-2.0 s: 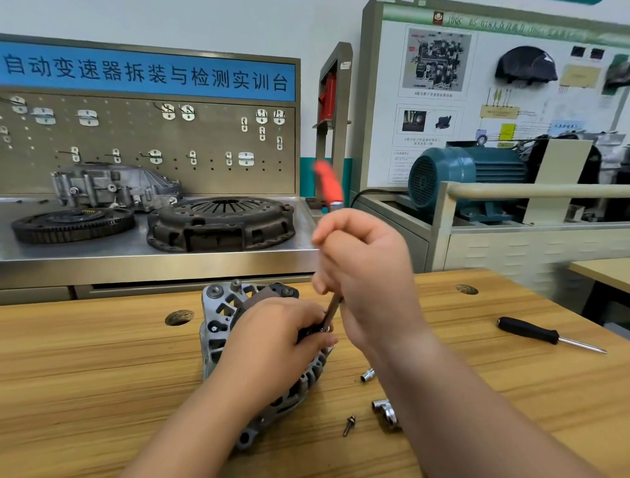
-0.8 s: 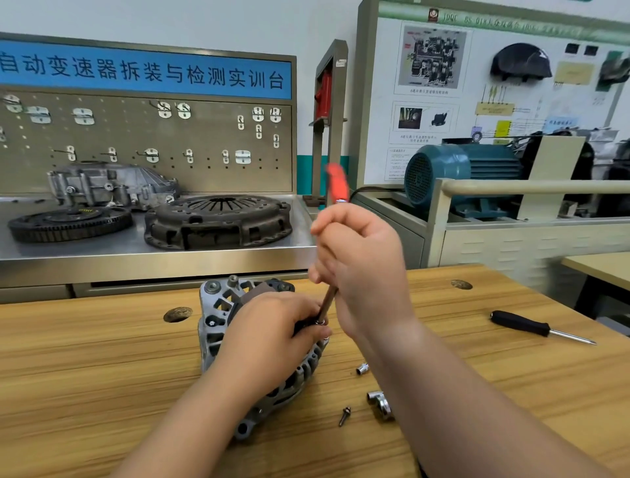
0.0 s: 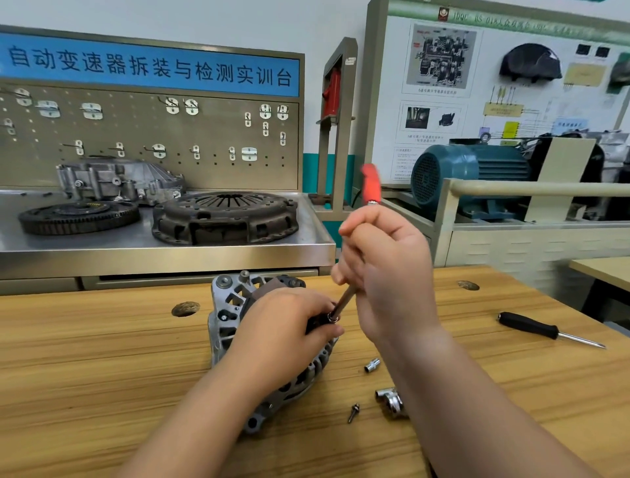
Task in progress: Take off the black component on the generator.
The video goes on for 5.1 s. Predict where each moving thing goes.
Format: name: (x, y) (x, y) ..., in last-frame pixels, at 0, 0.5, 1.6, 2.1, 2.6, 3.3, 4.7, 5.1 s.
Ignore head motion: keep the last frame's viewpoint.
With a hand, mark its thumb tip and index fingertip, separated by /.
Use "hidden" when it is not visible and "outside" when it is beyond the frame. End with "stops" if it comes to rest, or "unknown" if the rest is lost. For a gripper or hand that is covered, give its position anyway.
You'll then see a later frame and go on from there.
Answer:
red-handled ratchet wrench with extension: (372, 203) (293, 233) (246, 190) (254, 192) (378, 224) (403, 225) (346, 205) (340, 202)
left hand: (347, 323)/(335, 331) (344, 321)/(349, 307) (254, 259)/(266, 277) (260, 261)/(270, 280) (346, 300)/(352, 307) (289, 286)/(304, 282) (296, 297)/(313, 287) (296, 295)/(312, 286)
right hand: (339, 248)/(341, 246) (324, 273)/(334, 264) (307, 307)/(346, 332) (330, 321)/(340, 338) (391, 204)/(354, 233) (397, 233)/(386, 254) (352, 213)/(343, 226) (346, 222)/(335, 231)

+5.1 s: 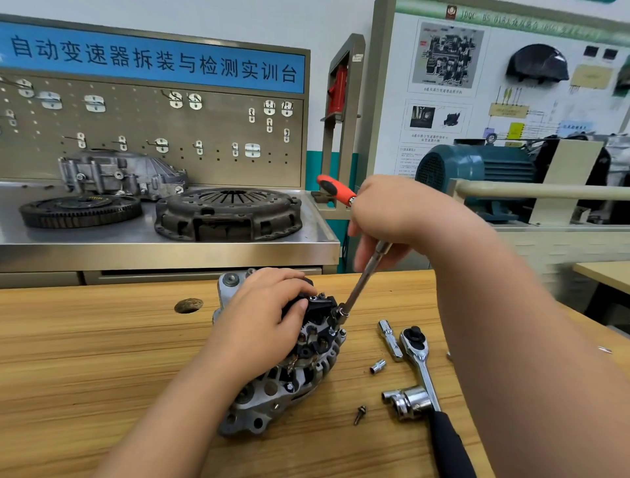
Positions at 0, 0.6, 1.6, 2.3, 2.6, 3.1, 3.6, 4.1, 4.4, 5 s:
red-handled ratchet wrench with extension: (351, 201) (327, 208) (340, 225) (346, 198) (365, 207) (379, 214) (388, 225) (358, 207) (325, 230) (334, 227)
left hand: (305, 294)/(321, 285) (309, 297)/(322, 288) (357, 316)/(369, 324) (356, 309)/(365, 326) (353, 310)/(366, 329) (353, 304)/(363, 315) (354, 307)/(362, 332) (363, 307)/(361, 330) (368, 307)/(364, 331) (365, 305)/(365, 325)
right hand: (357, 221)/(345, 230) (316, 225)/(282, 203) (346, 241)/(306, 191) (352, 212)/(349, 217) (335, 222)/(348, 177) (351, 225)/(360, 182) (365, 230)/(358, 199) (362, 246)/(357, 245) (333, 257)/(349, 255) (354, 229)/(346, 252)

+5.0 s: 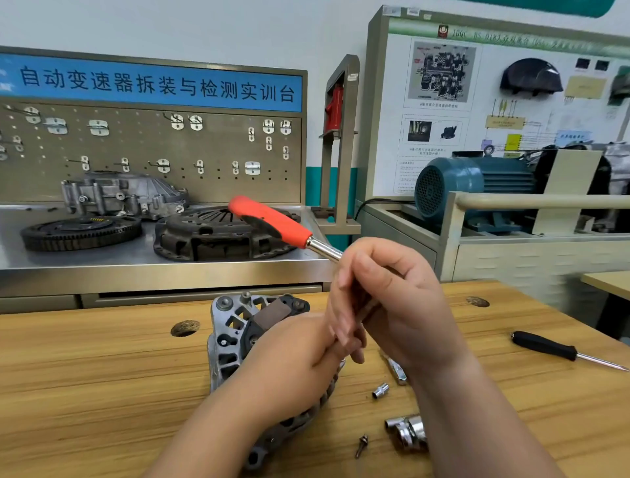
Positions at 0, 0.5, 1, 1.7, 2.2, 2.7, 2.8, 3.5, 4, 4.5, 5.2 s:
red-handled ratchet wrench with extension: (326, 250) (333, 242) (335, 237) (342, 249) (310, 261) (324, 253) (323, 258) (400, 229) (403, 231) (365, 222) (374, 224)
left hand: (362, 330)/(363, 351) (361, 335)/(372, 355) (362, 334)/(362, 360) (366, 336)/(369, 360) (355, 337)/(366, 370) (358, 332)/(358, 360) (358, 330)/(354, 362) (352, 336)/(350, 363) (348, 336)/(353, 359) (350, 338)/(359, 365) (362, 337)/(362, 364)
right hand: (344, 255)/(337, 279) (338, 261)/(354, 297) (336, 253)/(353, 290) (348, 257)/(373, 284) (329, 271)/(354, 301) (341, 270)/(369, 293) (334, 265)/(365, 293) (362, 240)/(368, 282) (363, 237)/(363, 282) (359, 242)/(371, 279) (347, 250)/(364, 282)

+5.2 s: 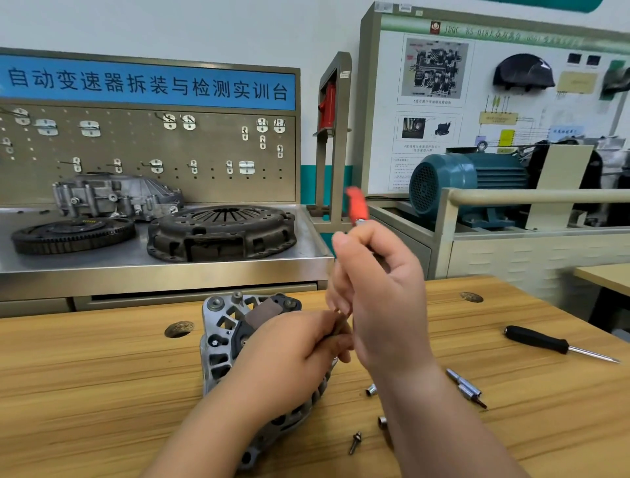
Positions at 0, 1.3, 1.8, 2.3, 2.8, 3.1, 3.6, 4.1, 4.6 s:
red-handled ratchet wrench with extension: (361, 222) (311, 254) (322, 249) (324, 234) (350, 224) (352, 221) (325, 230) (325, 242) (318, 248)
left hand: (352, 334)/(352, 361) (349, 333)/(355, 366) (357, 331)/(354, 351) (355, 334)/(352, 362) (354, 330)/(353, 355) (350, 327)/(360, 346) (351, 330)/(349, 362) stops
right hand: (334, 248)/(351, 279) (320, 265)/(344, 288) (332, 263)/(355, 279) (322, 264)/(344, 284) (331, 244)/(348, 272) (349, 240)/(348, 268) (319, 255)/(340, 281) (324, 256)/(352, 279) (329, 256)/(350, 279)

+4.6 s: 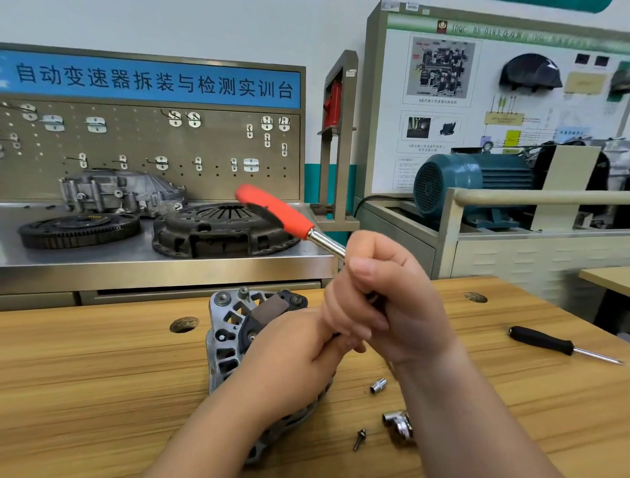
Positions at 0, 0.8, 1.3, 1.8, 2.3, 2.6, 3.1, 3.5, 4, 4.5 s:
red-handled ratchet wrench with extension: (327, 243) (395, 219) (401, 224) (345, 221) (337, 225) (334, 227) (345, 222) (398, 220) (411, 225) (389, 217)
left hand: (360, 328)/(355, 358) (355, 324)/(359, 333) (345, 332)/(346, 356) (352, 327)/(355, 351) (355, 328)/(359, 351) (358, 330)/(355, 361) (363, 329)/(358, 352) (354, 323)/(361, 341) (354, 323)/(358, 342) (357, 321)/(363, 340)
right hand: (340, 251)/(360, 274) (364, 233)/(368, 271) (358, 235)/(360, 274) (340, 242)/(355, 278) (343, 242)/(356, 277) (332, 249)/(355, 275) (339, 249)/(365, 274) (352, 234)/(358, 271) (367, 232)/(364, 267) (365, 234)/(367, 268)

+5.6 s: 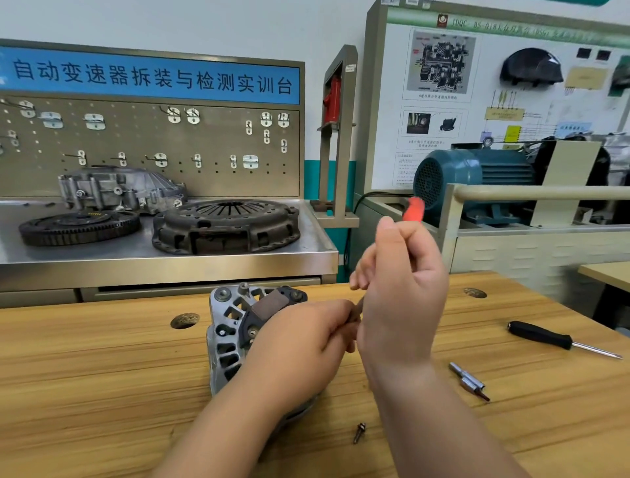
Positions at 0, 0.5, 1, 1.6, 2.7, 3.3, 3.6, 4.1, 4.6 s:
red-handled ratchet wrench with extension: (411, 221) (407, 218) (412, 220) (354, 220) (217, 224) (207, 225) (203, 229) (200, 230) (102, 205)
small metal screw: hidden hidden hidden hidden hidden (353, 351) (361, 420) (368, 431) (368, 431)
left hand: (351, 318)/(357, 338) (353, 317)/(357, 336) (355, 317)/(357, 334) (348, 309)/(357, 333) (284, 278)/(296, 302) (280, 274)/(293, 298) (280, 277)/(292, 297) (279, 276)/(293, 299) (230, 239)/(247, 261)
right hand: (374, 226)/(373, 263) (368, 228)/(371, 268) (372, 225)/(368, 261) (359, 211)/(339, 221) (313, 326)/(333, 338) (365, 341)/(365, 351) (363, 394)/(360, 401) (351, 349)/(345, 327) (312, 348)/(322, 320)

